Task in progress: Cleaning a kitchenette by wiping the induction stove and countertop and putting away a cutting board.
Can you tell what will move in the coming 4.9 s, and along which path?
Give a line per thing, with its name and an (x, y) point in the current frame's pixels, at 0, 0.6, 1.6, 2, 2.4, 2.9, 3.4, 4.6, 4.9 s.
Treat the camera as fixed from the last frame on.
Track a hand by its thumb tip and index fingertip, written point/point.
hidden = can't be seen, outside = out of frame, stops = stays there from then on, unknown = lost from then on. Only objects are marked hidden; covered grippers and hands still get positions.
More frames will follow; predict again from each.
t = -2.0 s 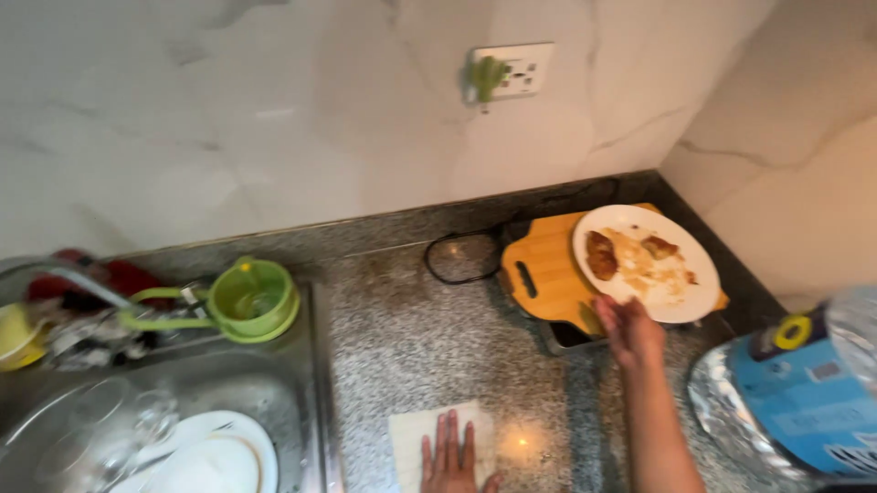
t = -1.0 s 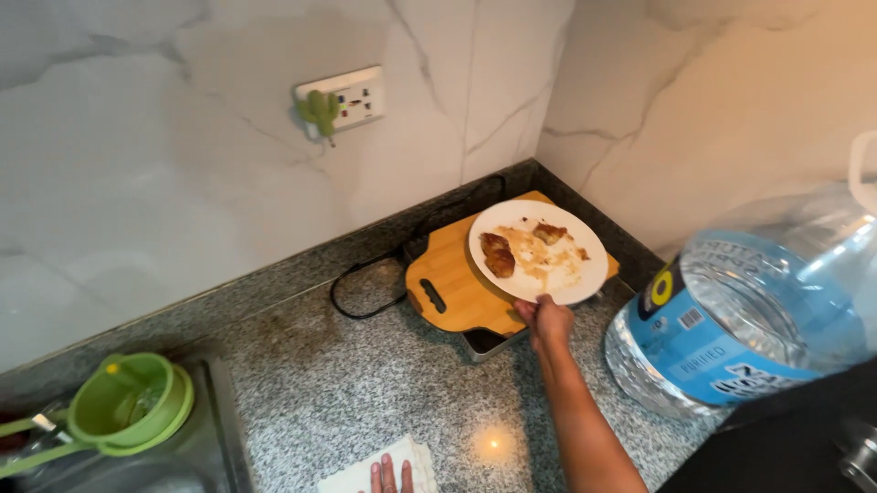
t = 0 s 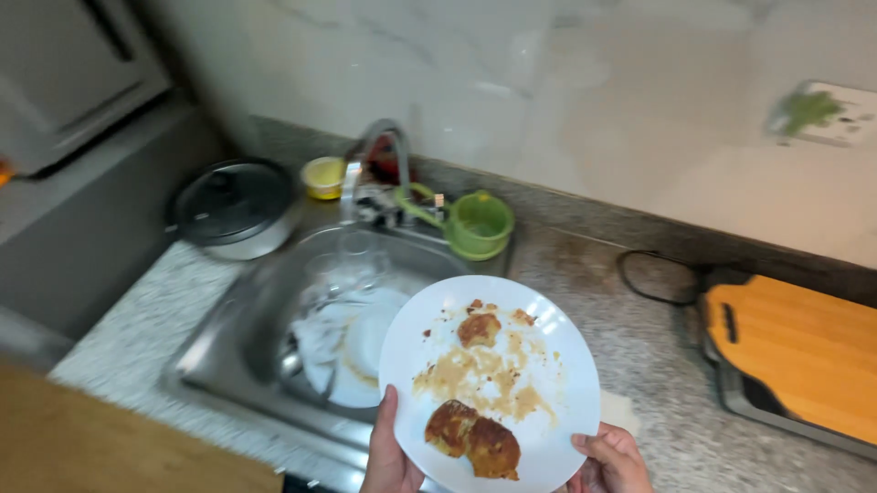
white plate with fried food leftovers: (489, 385) (256, 438) outside outside outside outside outside outside outside
left hand: (391, 394)/(423, 373) (163, 490)/(220, 441) outside outside outside outside outside outside outside
right hand: (583, 446)/(564, 440) (394, 455)/(388, 460) (186, 490)/outside outside outside outside outside outside outside

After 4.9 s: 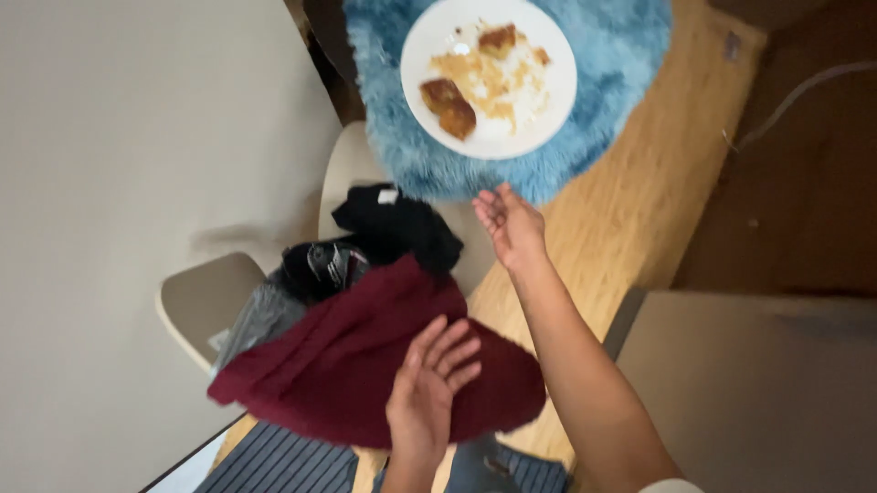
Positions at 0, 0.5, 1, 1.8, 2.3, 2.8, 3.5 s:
left hand: (413, 355)/(445, 320) (447, 409)/(487, 377) outside outside outside outside outside
right hand: (506, 188)/(497, 190) (549, 383)/(541, 363) outside outside outside outside unknown

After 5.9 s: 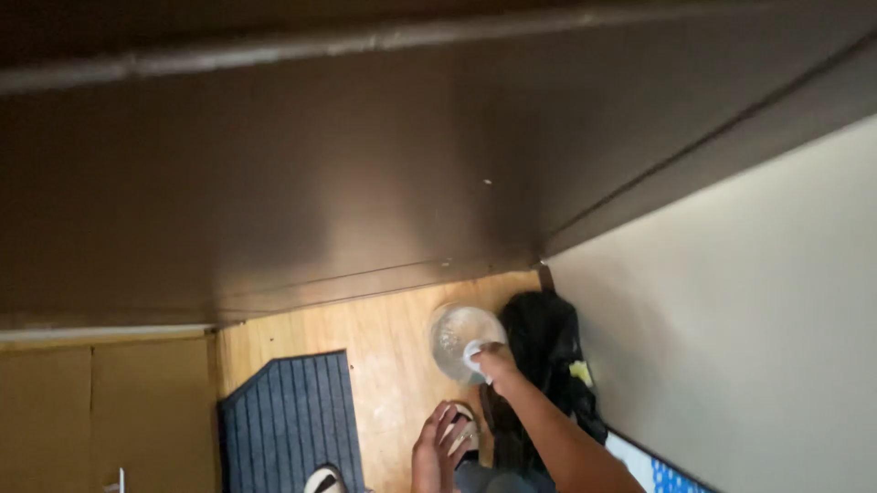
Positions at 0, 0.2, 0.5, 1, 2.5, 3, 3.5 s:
large clear water bottle with blue label: (466, 342) (467, 329) (466, 319) (456, 301) hidden hidden hidden
left hand: (430, 419)/(445, 405) (404, 448)/(413, 433) unknown
right hand: (475, 358)/(475, 351) (493, 332)/(496, 327) (516, 321)/(499, 318) (403, 352)/(396, 337) outside outside unknown

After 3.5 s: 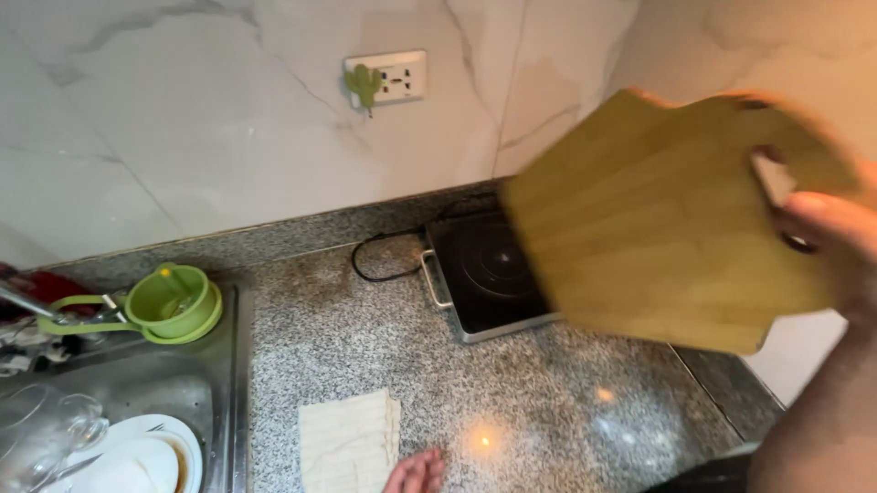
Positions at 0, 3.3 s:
wooden cutting board: (678, 226) outside
left hand: (417, 466)/(431, 459) outside
right hand: (807, 207)/(773, 191) outside

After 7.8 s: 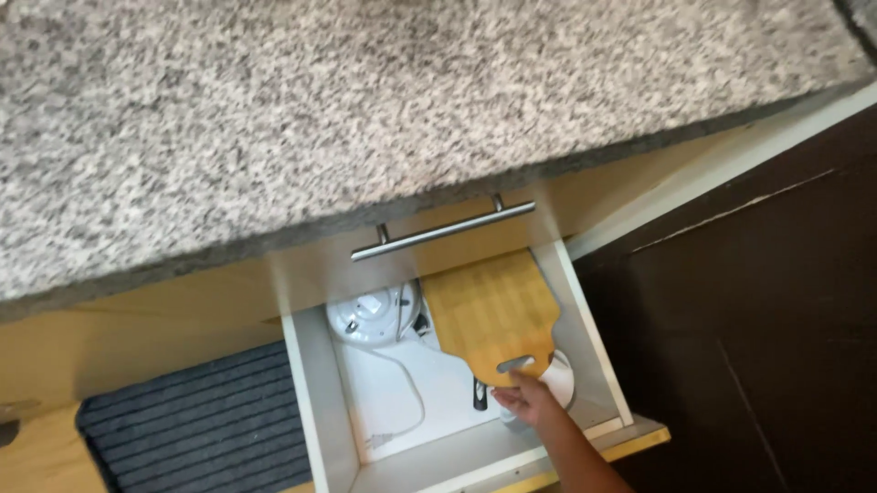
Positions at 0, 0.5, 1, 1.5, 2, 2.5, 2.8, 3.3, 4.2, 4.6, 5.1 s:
wooden cutting board: (491, 312) (471, 302) (471, 302) hidden hidden hidden hidden hidden hidden hidden hidden
wood-front drawer with white interior: (452, 390) (445, 389) (436, 377) (432, 338) (432, 309) (429, 288) (419, 286) (243, 367) hidden hidden hidden
right hand: (512, 372)/(508, 376) (576, 444)/(600, 422) (529, 423)/(526, 412) (481, 365)/(483, 347) (447, 328)/(468, 292) (452, 326)/(453, 289) (439, 316)/(437, 278) (218, 332)/(160, 285) outside/(73, 62) outside outside

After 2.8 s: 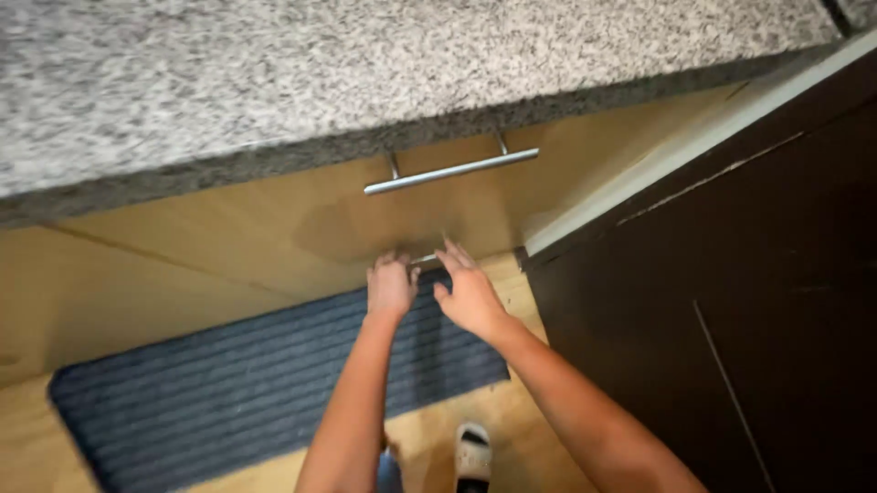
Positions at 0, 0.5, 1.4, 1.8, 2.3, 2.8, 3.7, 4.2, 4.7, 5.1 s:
wood-front drawer with white interior: (418, 260) (330, 254) hidden hidden hidden hidden hidden hidden hidden hidden
left hand: (418, 267)/(410, 265) (230, 247)/(252, 207) outside outside outside outside outside outside outside outside
right hand: (438, 285)/(437, 251) (308, 228)/(263, 188) (114, 80)/(170, 14) outside outside outside outside outside outside outside

